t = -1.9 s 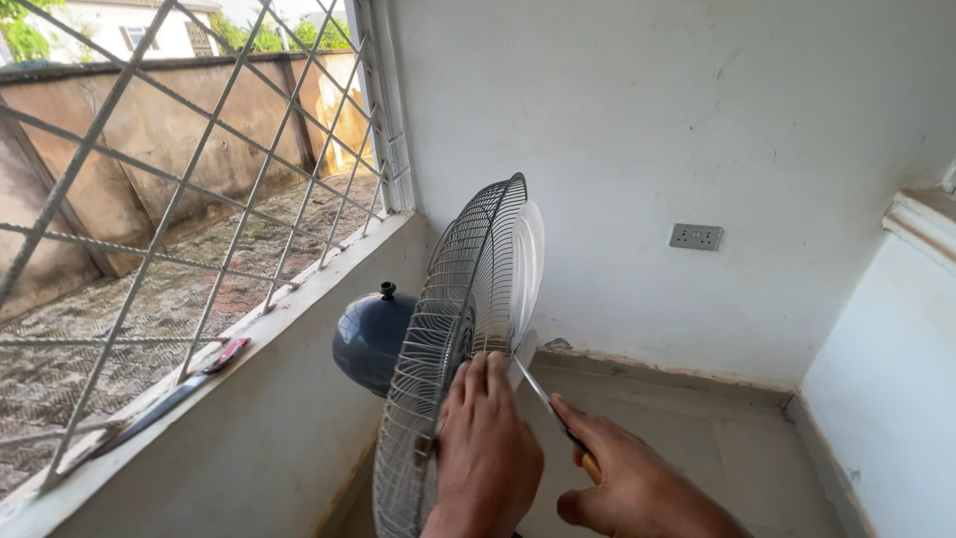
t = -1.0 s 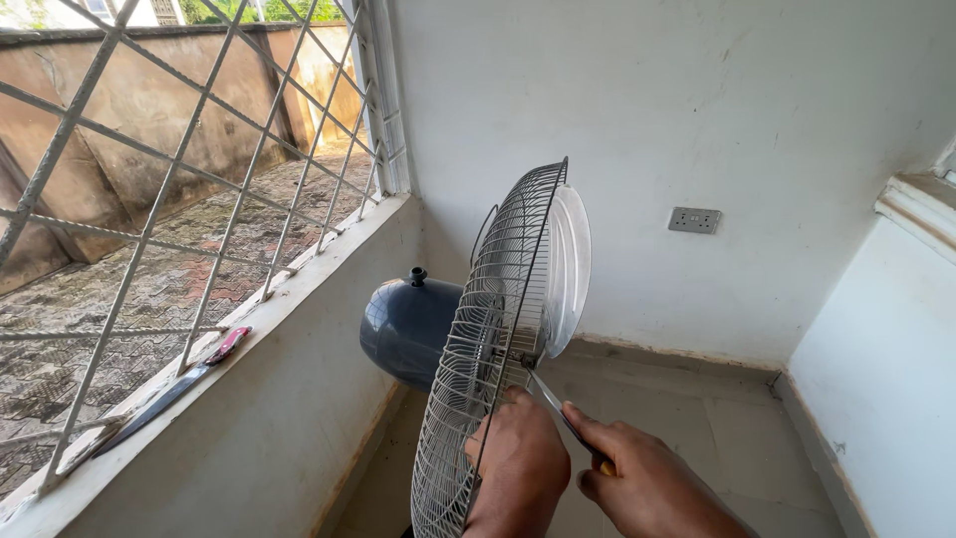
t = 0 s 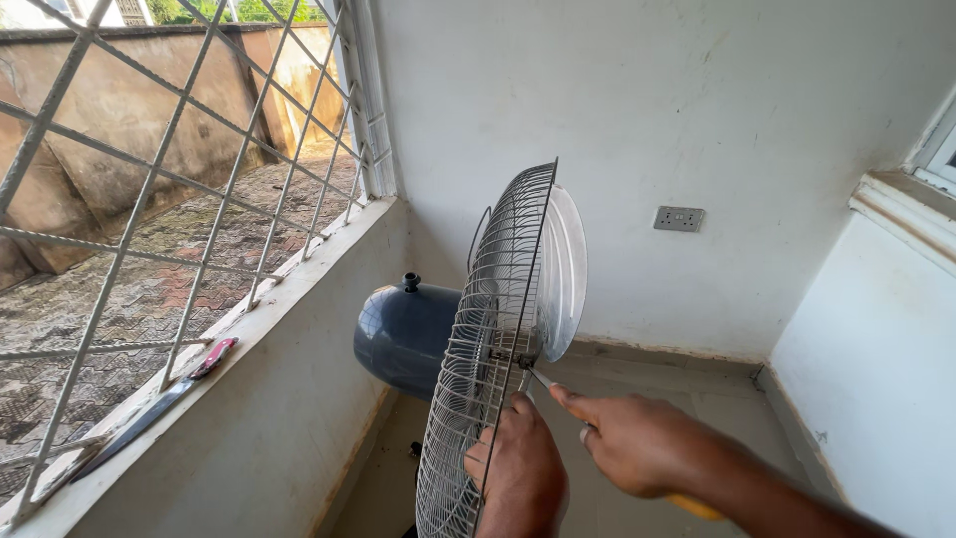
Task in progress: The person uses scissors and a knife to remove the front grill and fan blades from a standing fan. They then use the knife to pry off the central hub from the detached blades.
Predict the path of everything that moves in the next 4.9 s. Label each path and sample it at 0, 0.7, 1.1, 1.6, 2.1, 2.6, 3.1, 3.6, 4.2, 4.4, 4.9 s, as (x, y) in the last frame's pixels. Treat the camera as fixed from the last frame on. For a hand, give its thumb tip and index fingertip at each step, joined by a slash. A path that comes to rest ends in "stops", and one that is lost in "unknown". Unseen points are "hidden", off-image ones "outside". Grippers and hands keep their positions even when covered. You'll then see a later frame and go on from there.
orange-handled scissors: (597, 427) (651, 338) (583, 450) (566, 445) (564, 445) (632, 389) (632, 452) (621, 398) (583, 433) stops
left hand: (537, 461)/(511, 408) (534, 448)/(519, 416) (547, 475)/(502, 407) (544, 466)/(498, 396) (550, 470)/(500, 403) (527, 450)/(498, 394) (541, 427)/(530, 391) (523, 362)/(514, 382) stops
right hand: (592, 437)/(561, 387) (641, 377)/(568, 378) (570, 457)/(557, 409) (568, 459)/(559, 423) (563, 458)/(552, 409) (615, 411)/(550, 383) (646, 485)/(600, 438) (607, 409)/(610, 380) (531, 383)/(524, 366) (529, 381)/(521, 364) (530, 375)/(526, 377)

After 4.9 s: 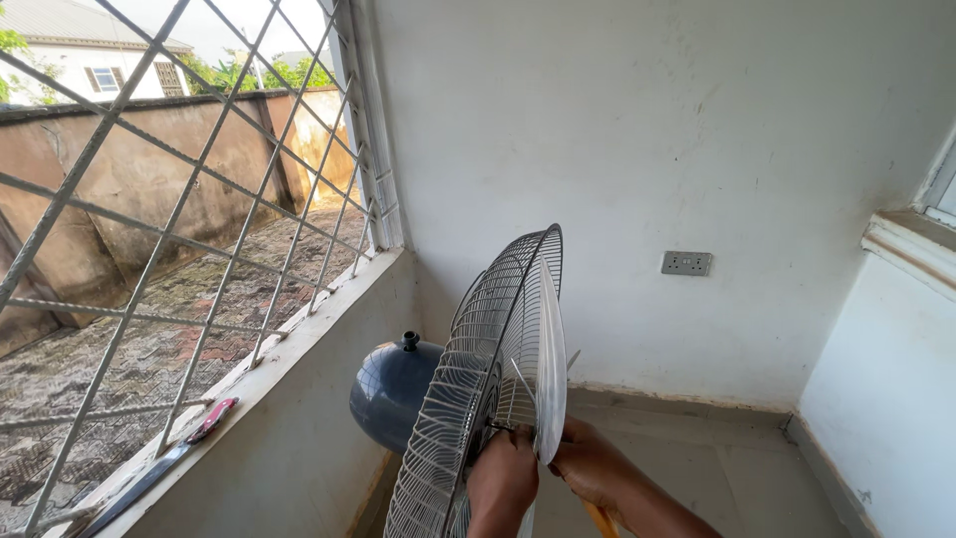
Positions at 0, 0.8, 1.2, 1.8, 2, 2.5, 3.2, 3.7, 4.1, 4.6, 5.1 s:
orange-handled scissors: (596, 513) (590, 514) (590, 520) (591, 516) (592, 517) (591, 521) (590, 527) (608, 528) outside (582, 525) (576, 528)
left hand: (521, 424)/(520, 444) (523, 433)/(519, 433) (525, 456)/(515, 447) (518, 430)/(514, 453) (523, 431)/(517, 456) (528, 443)/(517, 451) (516, 429)/(516, 456) (512, 441)/(509, 451) (510, 522)/(513, 485) (512, 535)/(509, 519) (518, 529)/(509, 514)
right hand: (535, 442)/(531, 443) (540, 447)/(523, 431) (538, 454)/(525, 437) (542, 455)/(529, 431) (537, 453)/(529, 431) (535, 456)/(527, 431) (538, 462)/(529, 431) (541, 449)/(536, 404) outside/(613, 505) outside/(571, 494) outside/(565, 489)

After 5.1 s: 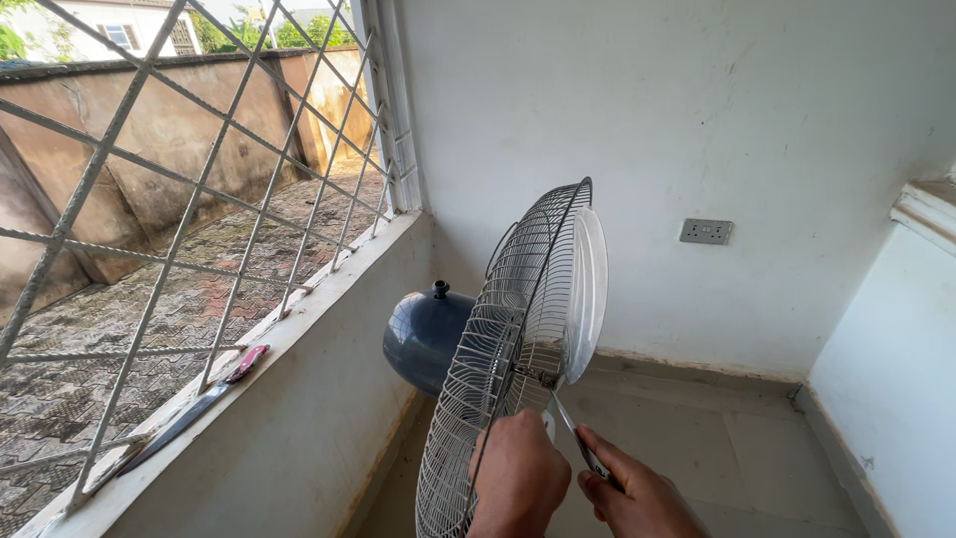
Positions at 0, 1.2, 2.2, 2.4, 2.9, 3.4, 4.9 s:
orange-handled scissors: (595, 462) (623, 455) (582, 460) (582, 460) (581, 447) (584, 447) (579, 490)
left hand: (543, 455)/(534, 444) (544, 425)/(542, 457) (549, 452)/(535, 436) (549, 447)/(537, 438) (568, 430)/(558, 426) (563, 430)/(543, 440) (553, 406)/(556, 437)
right hand: (583, 473)/(584, 430) (603, 473)/(578, 416) (580, 476)/(577, 434) (577, 476)/(576, 437) (595, 485)/(577, 419) (596, 467)/(580, 420) (594, 447)/(570, 449)

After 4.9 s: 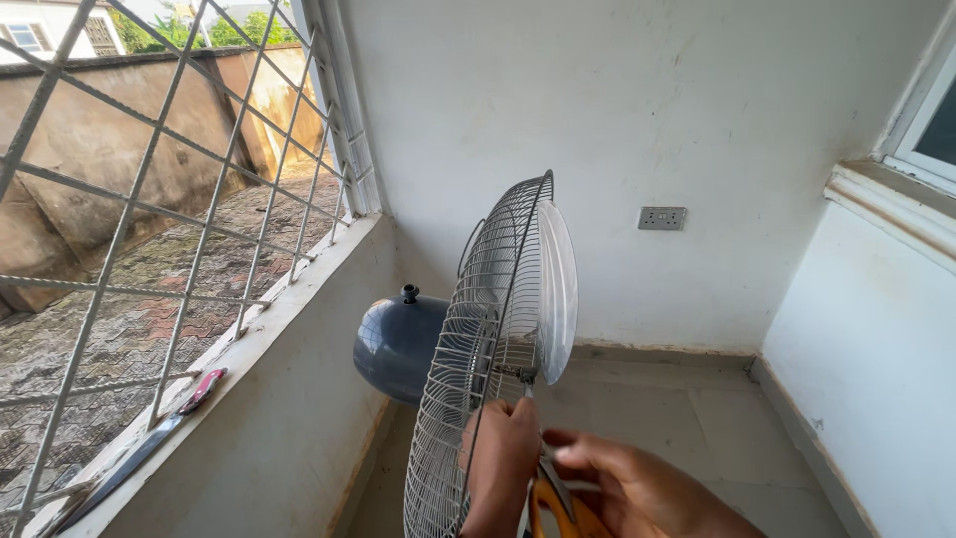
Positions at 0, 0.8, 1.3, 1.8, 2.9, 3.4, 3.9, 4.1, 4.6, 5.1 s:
orange-handled scissors: (553, 490) (597, 435) (598, 452) (608, 477) (587, 476) (592, 478) (592, 484) (597, 486) (596, 486) (586, 476)
standing fan with wire grill and metal blades: (476, 356) (487, 349) (497, 369) (485, 362) (484, 365) (488, 365) (488, 367) (491, 369) (483, 371) (483, 368)
left hand: (523, 408)/(528, 438) (539, 416)/(519, 396) (558, 390)/(547, 394) (572, 400)/(574, 446) (534, 425)/(543, 432) (540, 429)/(552, 432) (534, 430)/(547, 447) (544, 439)/(546, 440) (535, 420)/(562, 441) (527, 406)/(533, 408)
right hand: (565, 446)/(542, 448) (609, 444)/(615, 392) (636, 482)/(611, 453) (613, 527)/(611, 508) (605, 531)/(592, 494) (602, 523)/(599, 481) (610, 534)/(596, 497) (611, 536)/(601, 499) (616, 537)/(609, 498) (600, 512)/(610, 480)

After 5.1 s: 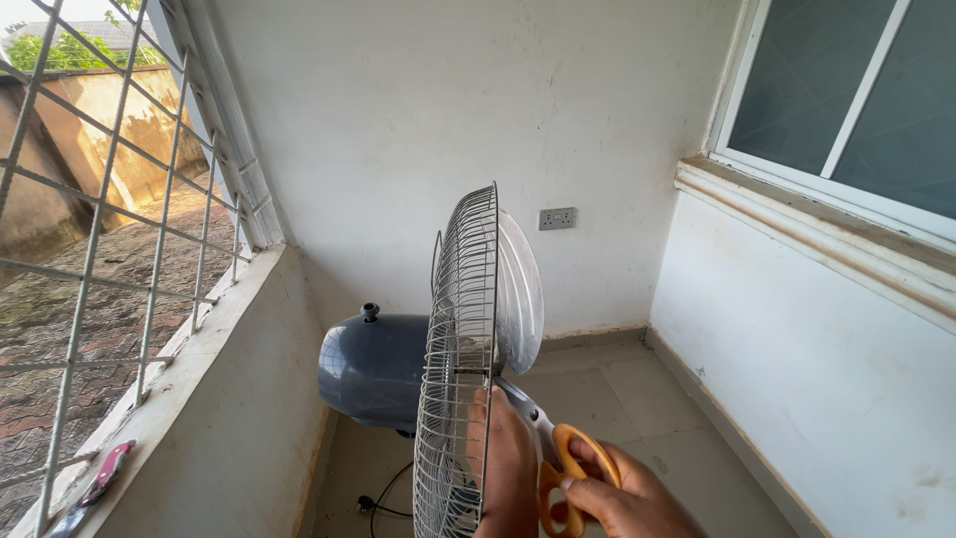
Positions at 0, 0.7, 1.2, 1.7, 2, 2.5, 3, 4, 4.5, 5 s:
orange-handled scissors: (551, 445) (541, 401) (569, 390) (553, 409) (571, 399) (560, 420) (555, 436) (552, 417) (552, 420) (565, 432)
left hand: (492, 395)/(495, 398) (492, 399)/(487, 391) (495, 390)/(506, 395) (508, 395)/(519, 388) (484, 397)/(492, 391) (502, 399)/(504, 398) (515, 402)/(522, 402) (488, 397)/(470, 394) (472, 402)/(486, 406) (478, 394)/(495, 397)
right hand: (570, 471)/(570, 445) (583, 417)/(527, 409) (559, 372)/(642, 288) (536, 421)/(545, 425) (540, 407)/(586, 337) (560, 438)/(538, 387) (536, 453)/(552, 388) (558, 453)/(558, 421) (573, 455)/(534, 425) (566, 425)/(601, 405)

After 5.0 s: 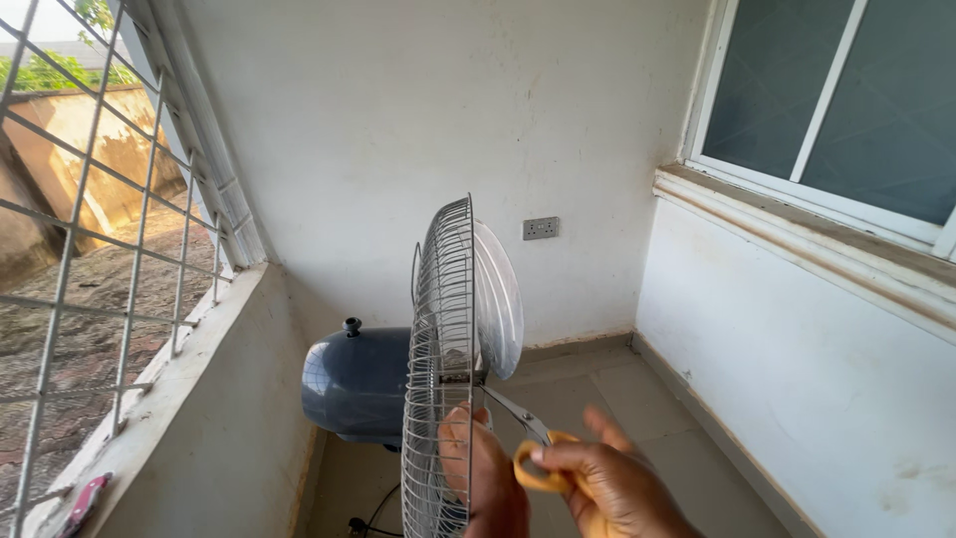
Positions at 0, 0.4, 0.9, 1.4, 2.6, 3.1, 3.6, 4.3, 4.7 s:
orange-handled scissors: (542, 442) (545, 434) (504, 408) (553, 440) (530, 439) (513, 435) (507, 443) (531, 462) (532, 457)
left hand: (455, 409)/(473, 410) (450, 413)/(464, 403) (473, 404)/(485, 413) (515, 418)/(493, 409) (465, 415)/(470, 430) (482, 417)/(471, 406) (485, 403)/(505, 422) (452, 420)/(478, 426) (450, 428)/(474, 450)
right hand: (541, 436)/(577, 413) (550, 453)/(544, 388) (539, 449)/(494, 416) (538, 453)/(546, 395) (530, 469)/(530, 463) (549, 458)/(524, 433) (553, 486)/(506, 438) (541, 471)/(530, 472) (538, 480)/(523, 467)

